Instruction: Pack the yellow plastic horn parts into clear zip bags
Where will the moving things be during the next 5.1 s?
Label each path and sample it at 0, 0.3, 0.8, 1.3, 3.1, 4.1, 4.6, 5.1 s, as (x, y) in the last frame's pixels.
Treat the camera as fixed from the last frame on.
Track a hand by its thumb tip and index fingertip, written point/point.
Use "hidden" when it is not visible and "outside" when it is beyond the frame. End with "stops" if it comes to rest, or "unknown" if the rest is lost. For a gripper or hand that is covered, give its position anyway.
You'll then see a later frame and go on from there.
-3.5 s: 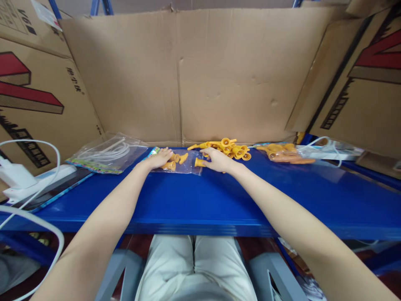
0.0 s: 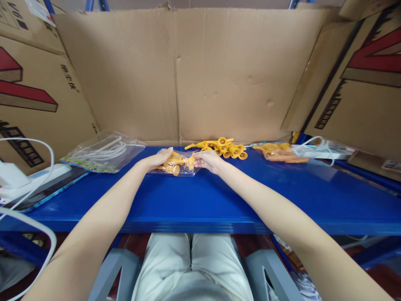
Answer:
yellow plastic horn part: (195, 145) (195, 145) (195, 145) (195, 145) (195, 144) (216, 135) (207, 163) (199, 159)
left hand: (174, 147)/(179, 153) (174, 145)/(180, 154) (173, 144)/(183, 156) (169, 146)/(169, 146) (162, 145)/(157, 144) (164, 143)/(159, 143) unknown
right hand: (193, 155)/(193, 154) (190, 161)/(190, 158) (190, 158)/(190, 158) (189, 165)/(191, 161) (199, 148)/(198, 145) (208, 135)/(213, 134) (207, 161)/(208, 161) (208, 161)/(207, 162)

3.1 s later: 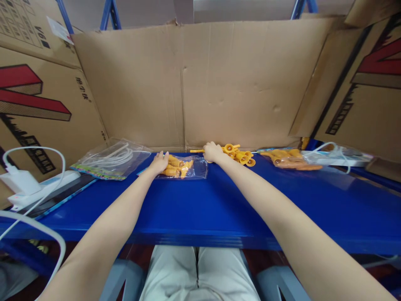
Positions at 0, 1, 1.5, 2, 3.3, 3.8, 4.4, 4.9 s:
yellow plastic horn part: (201, 150) (223, 142) (214, 170) (205, 166) (194, 169) (194, 169) (188, 170) hidden
right hand: (205, 154)/(204, 151) (214, 142)/(219, 141) (214, 168)/(215, 168) (215, 168)/(214, 169) (199, 171)/(196, 163) (200, 169)/(201, 164) (196, 169)/(197, 163) (199, 157)/(197, 164)

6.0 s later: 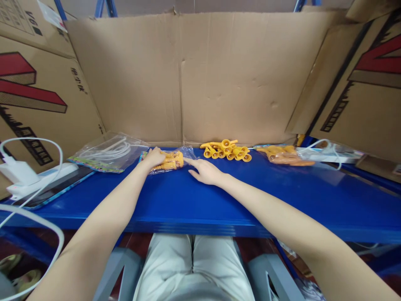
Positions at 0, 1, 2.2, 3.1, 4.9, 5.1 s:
clear zip bag with colorful header holding yellow horn parts: (169, 160) (172, 163) (191, 174) (192, 175) (188, 181) (189, 181)
left hand: (164, 155)/(164, 154) (163, 148)/(162, 151) (181, 157)/(179, 160) (179, 158)/(178, 154) (175, 155)/(179, 159) (176, 155)/(179, 159)
right hand: (191, 170)/(183, 160) (195, 165)/(191, 160) (205, 155)/(206, 154) (205, 156)/(203, 154) (201, 164)/(206, 167) (201, 162)/(203, 164)

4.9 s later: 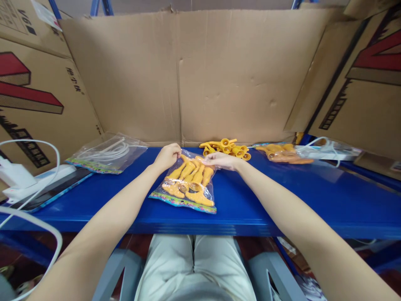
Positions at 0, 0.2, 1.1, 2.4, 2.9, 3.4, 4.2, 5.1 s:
clear zip bag with colorful header holding yellow horn parts: (188, 181) (188, 181) (190, 174) hidden (290, 147) (289, 148) (287, 148) (285, 148)
left hand: (174, 155)/(178, 159) (175, 155)/(178, 159) (172, 148)/(178, 152) (168, 149)/(173, 153) (168, 150)/(173, 153) (169, 150)/(174, 154) (170, 152)/(175, 155) (158, 154)/(152, 146)
right hand: (201, 163)/(205, 166) (200, 162)/(202, 164) (200, 153)/(197, 152) unknown

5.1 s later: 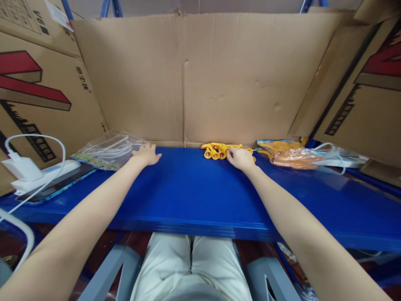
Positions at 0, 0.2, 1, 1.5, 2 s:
left hand: (160, 154)/(154, 146) (139, 150)/(127, 140) (136, 153)/(128, 147) (142, 156)/(139, 157) unknown

